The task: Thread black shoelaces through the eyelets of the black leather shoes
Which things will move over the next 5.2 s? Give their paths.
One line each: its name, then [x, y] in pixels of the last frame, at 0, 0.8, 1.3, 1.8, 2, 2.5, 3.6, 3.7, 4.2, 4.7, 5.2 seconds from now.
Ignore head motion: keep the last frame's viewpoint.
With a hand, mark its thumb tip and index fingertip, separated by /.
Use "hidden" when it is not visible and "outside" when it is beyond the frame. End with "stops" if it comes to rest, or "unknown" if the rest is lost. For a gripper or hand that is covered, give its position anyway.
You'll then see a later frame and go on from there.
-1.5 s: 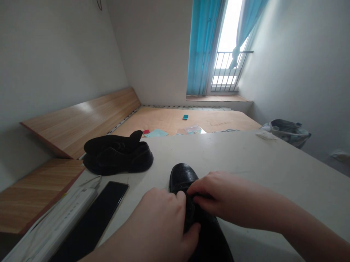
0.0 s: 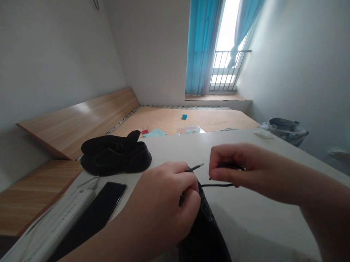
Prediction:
black leather shoe: [202, 220] [200, 220] [200, 220] [201, 221] [195, 217] stops
black shoelace: [213, 185] [203, 193] [202, 191] [202, 189] [206, 195] [203, 192] [212, 171] [217, 175] [200, 200] [197, 169] [210, 171]
left hand: [189, 187]/[190, 203] [198, 205]/[199, 205] [200, 203]/[202, 208] [199, 202]/[197, 207] [195, 187]/[190, 193] [191, 177]/[206, 181] [209, 183]/[204, 216] [210, 189]/[207, 220] [195, 157]/[196, 181] [200, 176]/[199, 200] [203, 180]/[206, 185]
right hand: [204, 175]/[219, 182] [203, 205]/[211, 199] [207, 210]/[209, 197] [201, 200]/[211, 199] [197, 187]/[204, 192] [217, 160]/[215, 190] [205, 175]/[208, 185] [213, 177]/[225, 193] [215, 222]/[232, 232] [197, 195]/[199, 191] [194, 181]/[202, 190]

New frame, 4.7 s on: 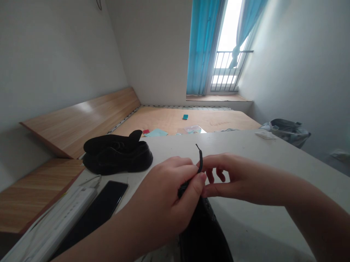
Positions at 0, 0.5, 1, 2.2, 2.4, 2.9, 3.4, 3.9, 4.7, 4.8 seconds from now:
black shoelace: [200, 169] [212, 170] [207, 173] [199, 201] [205, 197] [209, 198] [195, 184] [193, 191] [198, 188] [197, 187]
left hand: [202, 175]/[202, 199] [206, 179]/[209, 185] [202, 173]/[211, 175] [186, 186]/[174, 205] [189, 189]/[181, 198] [191, 197]/[192, 203] [193, 187]/[191, 201] [186, 197]/[181, 217] [192, 199]/[176, 213] [188, 195]/[176, 210]
right hand: [200, 194]/[201, 190] [196, 180]/[204, 189] [203, 162]/[196, 171] [226, 211]/[233, 211] [218, 219]/[224, 213] [200, 192]/[206, 206] [197, 184]/[200, 198] [193, 198]/[205, 202] [200, 197]/[217, 198] [203, 192]/[219, 195]

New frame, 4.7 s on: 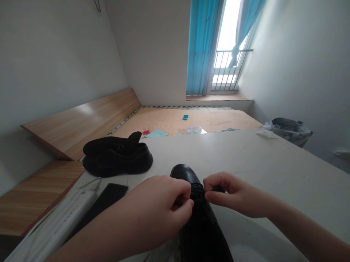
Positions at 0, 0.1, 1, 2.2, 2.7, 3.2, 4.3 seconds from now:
black shoelace: [198, 192] [197, 190] [197, 197] [199, 198] [200, 200] [196, 200] [194, 202]
left hand: [191, 203]/[176, 218] [188, 199]/[176, 214] [174, 185]/[165, 205] [191, 206]/[202, 202] [193, 205]/[203, 210] [186, 204]/[192, 208] [168, 198]/[165, 208]
right hand: [200, 202]/[217, 202] [203, 196]/[219, 199] [218, 185]/[212, 186] [191, 214]/[199, 216] [197, 214]/[206, 213] [199, 207]/[209, 214] [223, 208]/[224, 220]

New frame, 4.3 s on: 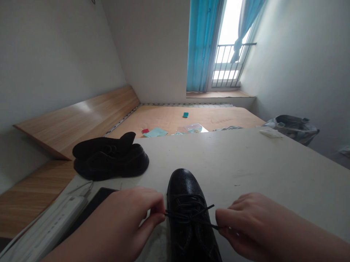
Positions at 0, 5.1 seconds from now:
black shoelace: [190, 217] outside
black leather shoe: [112, 164] [189, 207]
black insole: [104, 145] [205, 206]
right hand: [225, 224]/[226, 240] [216, 234]/[208, 212]

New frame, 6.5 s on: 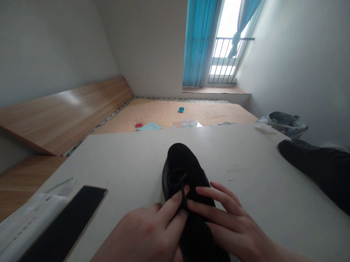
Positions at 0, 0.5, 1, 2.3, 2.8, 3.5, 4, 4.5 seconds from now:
black leather shoe: [185, 207] [190, 210] [196, 214] [187, 222] [190, 227] [193, 230] [198, 233] [199, 232]
black insole: [194, 200] [198, 198] [198, 198] [188, 209] [234, 202] [232, 217] [226, 216] hidden
black shoelace: [180, 188] [218, 188] [264, 188] [217, 201] [217, 201] [217, 201] hidden hidden
right hand: [219, 257]/[192, 230] [226, 260]/[221, 182] [251, 161]/[243, 175] [207, 222]/[195, 188] [222, 176]/[219, 182] [212, 181]/[212, 187] [214, 185]/[214, 190] unknown

